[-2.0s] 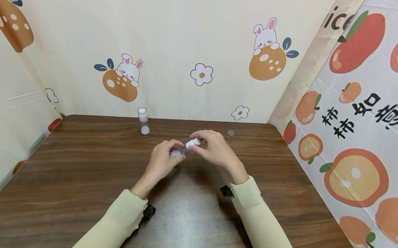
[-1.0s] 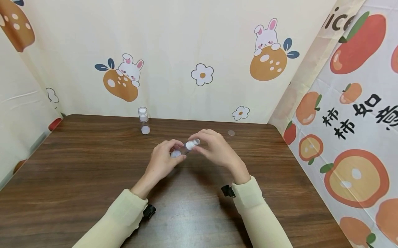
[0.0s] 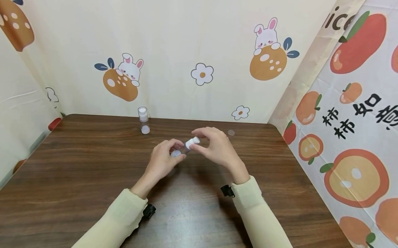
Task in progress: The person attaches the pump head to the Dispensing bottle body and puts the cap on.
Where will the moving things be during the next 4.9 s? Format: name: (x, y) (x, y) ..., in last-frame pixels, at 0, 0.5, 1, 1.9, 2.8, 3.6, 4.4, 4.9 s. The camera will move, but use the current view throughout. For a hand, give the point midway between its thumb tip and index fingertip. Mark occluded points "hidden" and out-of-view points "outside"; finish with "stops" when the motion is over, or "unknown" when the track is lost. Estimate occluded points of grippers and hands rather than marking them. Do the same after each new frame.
right hand: (191, 141) (191, 144) (191, 145) (190, 146) (212, 134) (230, 131) stops

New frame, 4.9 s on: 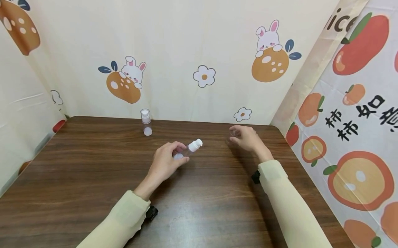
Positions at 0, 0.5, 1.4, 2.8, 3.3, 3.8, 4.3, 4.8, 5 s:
clear plastic cap: (234, 133) (224, 130) (207, 133) (200, 141) stops
right hand: (231, 135) (223, 129) (208, 133) (197, 143) stops

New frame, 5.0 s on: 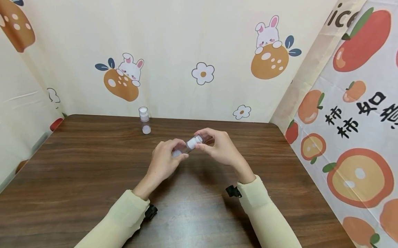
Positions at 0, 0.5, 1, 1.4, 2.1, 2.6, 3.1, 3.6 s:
clear dispensing bottle body: (182, 149) (181, 150) (183, 149) (184, 143) (183, 140) (183, 139) (184, 138) (181, 134)
white pump head: (194, 142) (194, 143) (194, 142) (193, 134) (190, 127) (187, 128) (187, 126) (182, 122)
clear plastic cap: (197, 140) (196, 141) (196, 140) (196, 132) (191, 124) (188, 125) (187, 124) (182, 120)
left hand: (186, 152) (186, 153) (186, 151) (187, 145) (186, 139) (184, 138) (185, 136) (181, 132)
right hand: (195, 142) (193, 143) (193, 140) (203, 136) (216, 133) (220, 135) (218, 137) (219, 138)

